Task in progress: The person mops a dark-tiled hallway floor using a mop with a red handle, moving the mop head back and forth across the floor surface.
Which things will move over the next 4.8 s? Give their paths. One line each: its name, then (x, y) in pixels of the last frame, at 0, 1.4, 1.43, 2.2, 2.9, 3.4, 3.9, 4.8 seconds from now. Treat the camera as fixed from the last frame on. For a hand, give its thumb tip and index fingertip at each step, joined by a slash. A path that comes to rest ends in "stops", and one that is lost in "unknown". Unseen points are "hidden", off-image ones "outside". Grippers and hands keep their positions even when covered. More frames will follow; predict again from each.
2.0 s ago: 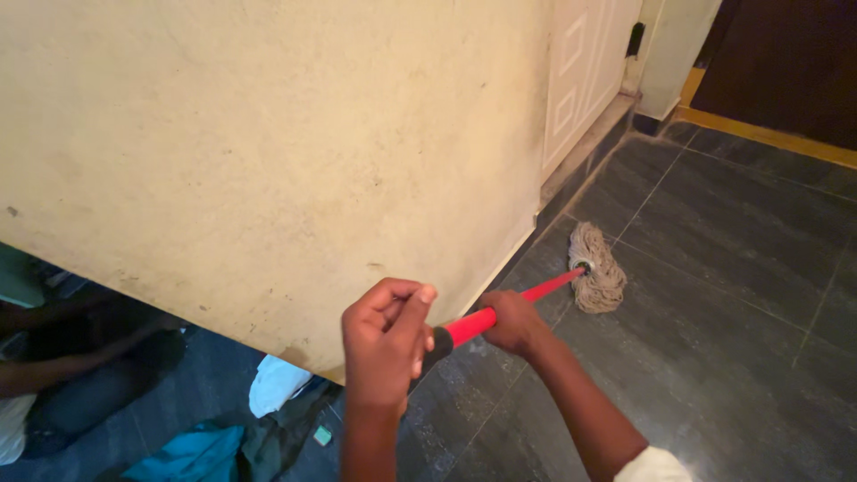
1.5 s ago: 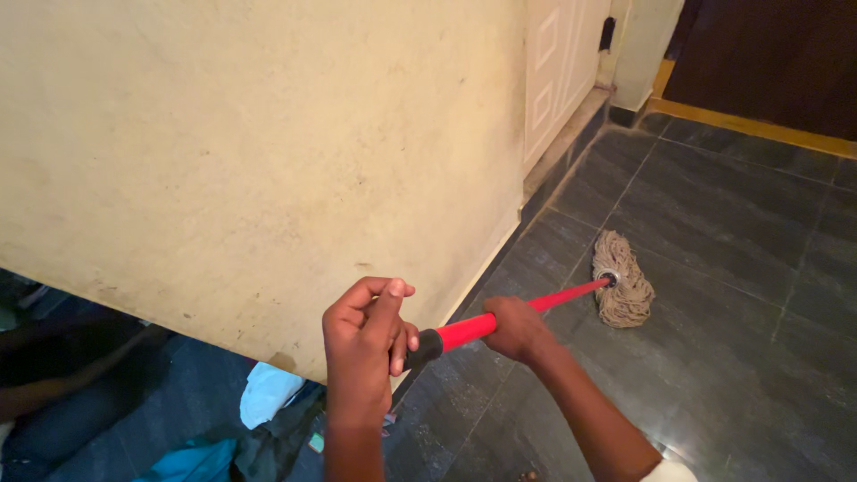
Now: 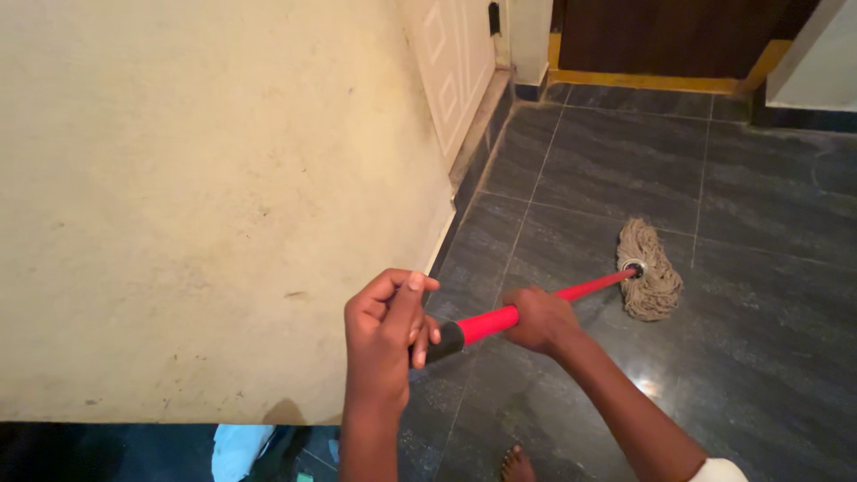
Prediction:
red-handled string mop: (570, 293) (721, 318) (724, 317) (856, 344) outside outside outside (740, 282)
left hand: (417, 277)/(433, 293) (618, 289)/(626, 308) (622, 292)/(630, 310) (782, 358)/(787, 373) (794, 337)/(804, 356) (828, 286)/(837, 304) (834, 243)/(846, 269) (686, 193)/(674, 232)
right hand: (505, 325)/(511, 319) (642, 342)/(647, 335) (644, 343)/(651, 336) (751, 373)/(754, 358) (768, 378)/(772, 370) (769, 352)/(774, 337) (744, 329)/(745, 309) (638, 286)/(641, 274)

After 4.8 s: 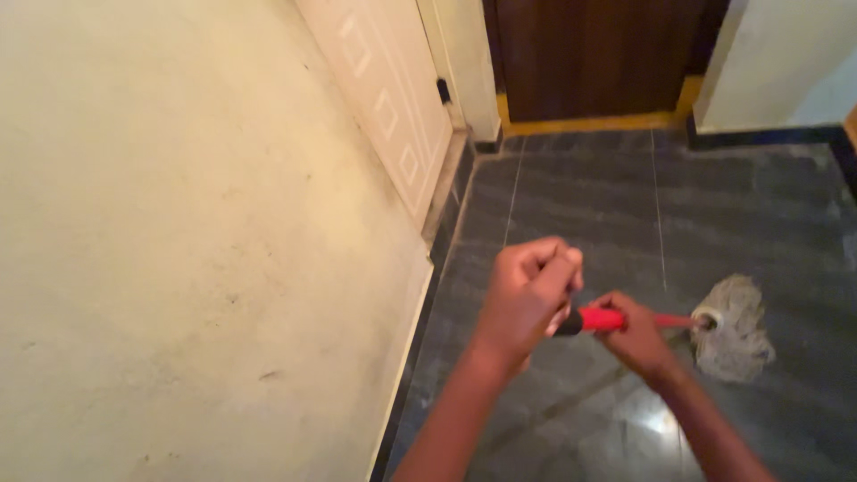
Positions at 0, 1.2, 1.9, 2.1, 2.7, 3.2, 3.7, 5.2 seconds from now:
red-handled string mop: (663, 320) (441, 326) (300, 350) (316, 350) (282, 358) (303, 379) (378, 383) (555, 428)
left hand: (574, 254)/(570, 290) (312, 285)/(305, 332) (252, 392)/(250, 406) (225, 402)/(230, 413) (61, 476)/(144, 446) outside/(88, 477) (88, 456)/(173, 444) outside/(364, 481)
right hand: (592, 327)/(593, 315) (405, 355)/(415, 344) (293, 387)/(269, 382) (299, 402)/(306, 392) (296, 410)/(313, 394) (292, 415)/(301, 404) (342, 401)/(352, 390) (462, 420)/(469, 409)

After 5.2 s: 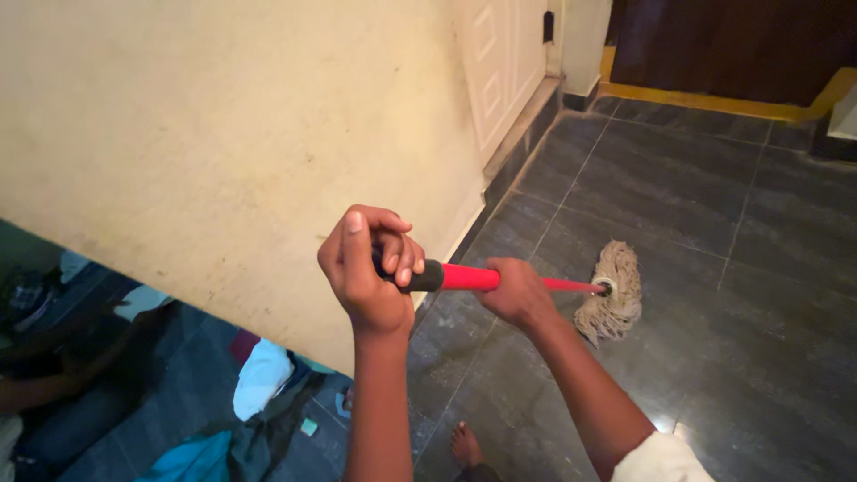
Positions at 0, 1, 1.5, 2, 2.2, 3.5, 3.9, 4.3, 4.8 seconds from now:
red-handled string mop: (553, 284) (644, 303) (761, 355) (831, 379) (840, 384) (831, 395) (746, 350) (659, 316) (551, 269)
left hand: (346, 212)/(396, 233) (446, 208)/(487, 231) (572, 252)/(606, 277) (667, 287)/(701, 314) (678, 299)/(714, 326) (697, 307)/(732, 344) (608, 252)/(641, 285) (516, 213)/(550, 245) (389, 167)/(431, 193)
right hand: (477, 288)/(486, 283) (555, 297)/(560, 295) (642, 333)/(652, 333) (697, 350)/(708, 350) (709, 358)/(720, 358) (714, 378)/(726, 376) (655, 340)/(668, 341) (587, 313)/(600, 314) (504, 275)/(518, 275)

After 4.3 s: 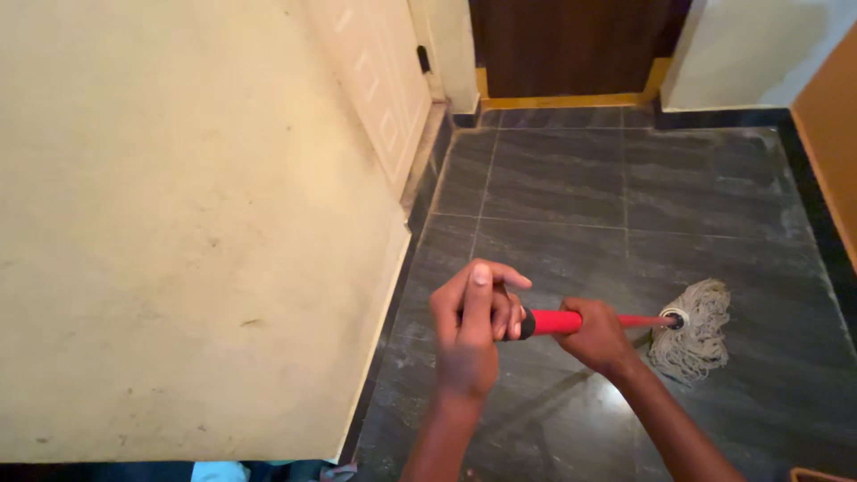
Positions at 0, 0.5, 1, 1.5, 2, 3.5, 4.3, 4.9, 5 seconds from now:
red-handled string mop: (629, 321) (520, 304) (396, 258) (361, 317) (305, 276) (326, 328) (250, 325) (275, 327) (297, 322)
left hand: (478, 265)/(520, 288) (327, 251)/(383, 267) (278, 153)/(332, 186) (300, 156)/(339, 188) (272, 232)/(283, 238) (240, 175)/(268, 185) (269, 240)/(308, 240) (96, 323)/(160, 328) (85, 320)/(154, 325)
right hand: (553, 327)/(565, 324) (465, 312)/(478, 308) (404, 276)/(413, 273) (360, 259)/(359, 255) (335, 254)/(323, 250) (327, 275)/(327, 255) (309, 270)/(298, 266) (269, 355)/(262, 335) (290, 350)/(294, 337)

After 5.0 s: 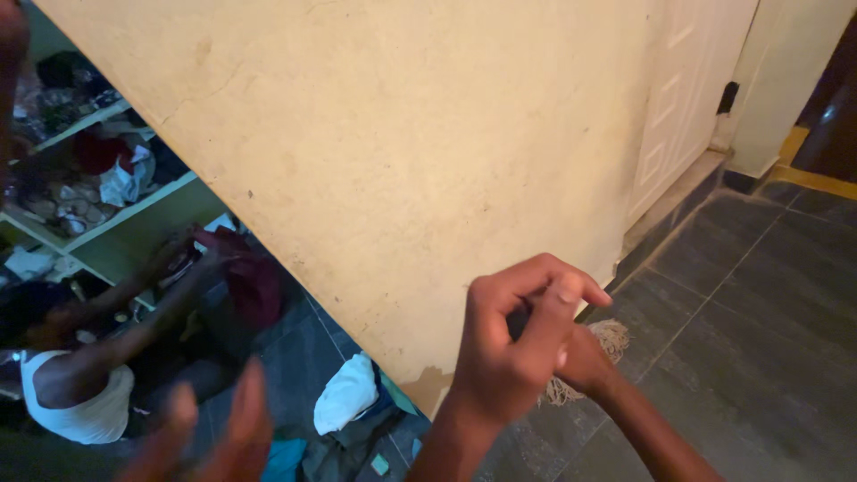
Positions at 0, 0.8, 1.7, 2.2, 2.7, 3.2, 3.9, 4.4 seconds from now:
red-handled string mop: (607, 339) (559, 303) (689, 266) (670, 264) (668, 249) (667, 235) (625, 286) (647, 255)
left hand: (571, 278)/(594, 305) (584, 191)/(594, 232) (643, 164)/(662, 209) (642, 174)/(663, 213) (682, 171)/(691, 210) (696, 216)/(700, 247) (601, 359)/(596, 375) (669, 311)/(665, 324)
right hand: (526, 340)/(528, 329) (561, 292)/(567, 288) (598, 272)/(600, 264) (583, 276)/(588, 260) (622, 253)/(632, 225) (644, 283)/(634, 287) (587, 324)/(597, 317) (630, 297)/(622, 293)

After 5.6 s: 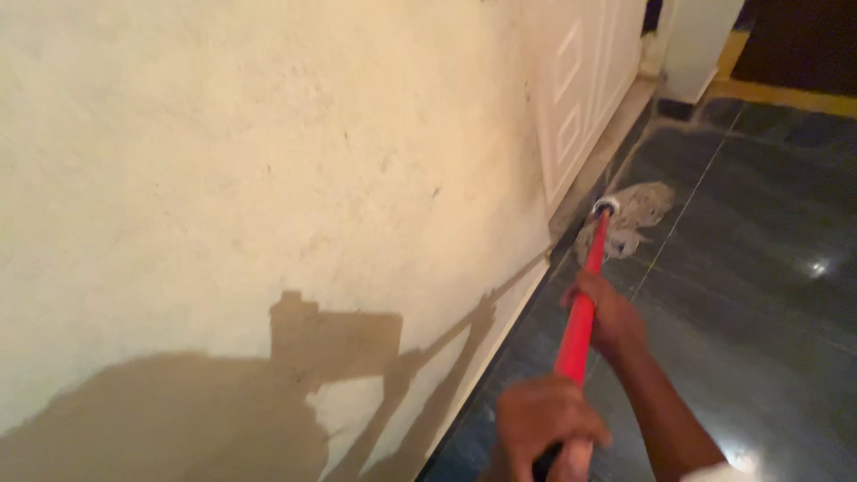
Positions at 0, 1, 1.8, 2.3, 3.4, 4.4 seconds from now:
red-handled string mop: (592, 268) (516, 350) (562, 366) (660, 312) (635, 197) (662, 258)
left hand: (588, 433)/(597, 431) outside outside (657, 395)/(664, 388) (634, 310)/(650, 299) (614, 356)/(618, 364)
right hand: (572, 305)/(571, 301) (514, 371)/(521, 356) (576, 368)/(580, 358) (649, 314)/(659, 311) (643, 281)/(632, 272) (623, 326)/(633, 320)

